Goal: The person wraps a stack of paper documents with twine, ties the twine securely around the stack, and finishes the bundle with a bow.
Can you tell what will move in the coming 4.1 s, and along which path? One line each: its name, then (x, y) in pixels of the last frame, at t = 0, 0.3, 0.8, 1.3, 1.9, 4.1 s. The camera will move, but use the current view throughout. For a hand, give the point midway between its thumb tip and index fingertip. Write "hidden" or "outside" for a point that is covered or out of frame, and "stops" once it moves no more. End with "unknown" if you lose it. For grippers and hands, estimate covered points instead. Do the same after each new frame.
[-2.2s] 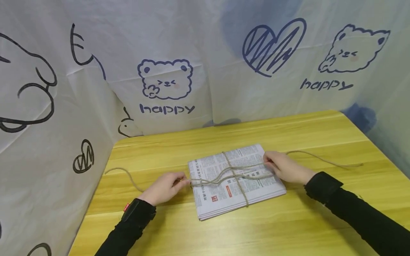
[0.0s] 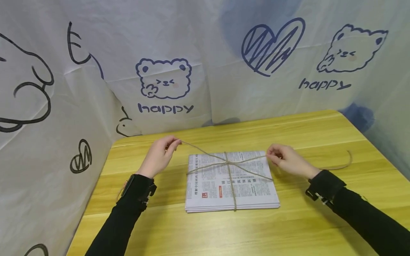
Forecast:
left hand: (181, 142) (183, 136) (179, 132) (157, 123) (156, 116) (196, 168)
right hand: (263, 155) (261, 157) (260, 160) (261, 163) stops

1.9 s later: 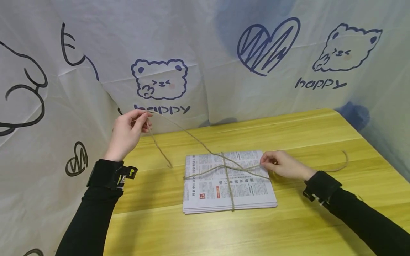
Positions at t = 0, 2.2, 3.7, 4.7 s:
left hand: (152, 117) (194, 169) (196, 169) (214, 172)
right hand: (257, 163) (257, 164) (231, 190) (228, 189)

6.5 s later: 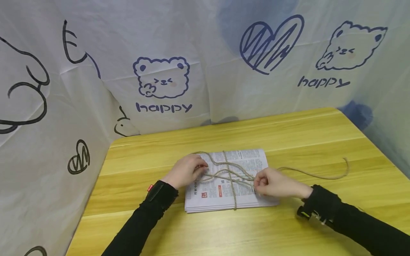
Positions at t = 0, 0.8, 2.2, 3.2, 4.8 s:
left hand: (206, 167) (235, 173) (190, 156) (214, 158) (197, 140)
right hand: (252, 187) (269, 157) (252, 187) (259, 164) unknown

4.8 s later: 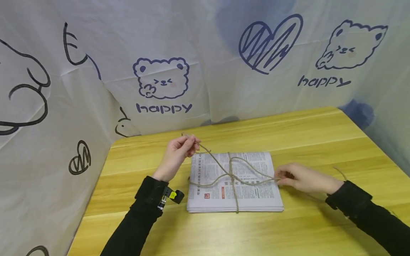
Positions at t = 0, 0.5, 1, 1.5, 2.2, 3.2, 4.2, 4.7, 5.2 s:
length of jute twine: (231, 174) (229, 165) (229, 168) (230, 169) (231, 170) (229, 169) (231, 164) (234, 165) (235, 168)
left hand: (196, 140) (156, 144) (156, 172) (196, 172) (211, 168) (210, 182) (217, 207) (210, 211) (208, 207)

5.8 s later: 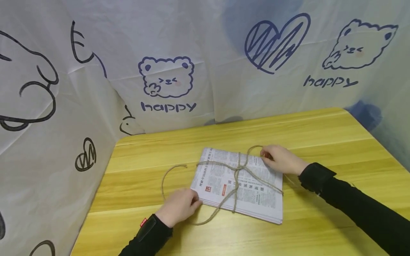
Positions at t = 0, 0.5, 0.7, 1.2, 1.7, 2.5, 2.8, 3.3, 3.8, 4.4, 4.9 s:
length of jute twine: (239, 169) (237, 173) (236, 173) (237, 173) (236, 171) (233, 171) (232, 171) (234, 172) (232, 174) (230, 179) (231, 177)
left hand: (198, 199) (194, 163) (199, 155) (208, 183) (204, 180) (202, 170) (195, 170) (185, 176) (180, 181) (187, 178) (201, 165)
right hand: (257, 157) (261, 184) (260, 188) (250, 207) (258, 164) (257, 168) (263, 167) (275, 171) (279, 173) (270, 172) (258, 168)

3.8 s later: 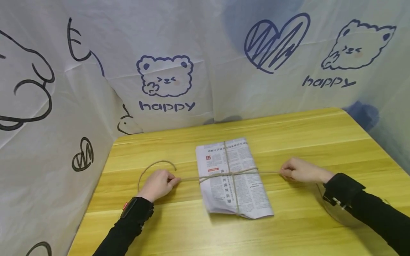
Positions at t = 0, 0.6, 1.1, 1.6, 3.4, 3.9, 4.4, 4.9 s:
left hand: (178, 181) (186, 178) (200, 165) (166, 166) (135, 174) (141, 178) (151, 144) (182, 121)
right hand: (278, 173) (269, 172) (257, 168) (288, 158) (297, 152) (293, 160) (282, 133) (261, 133)

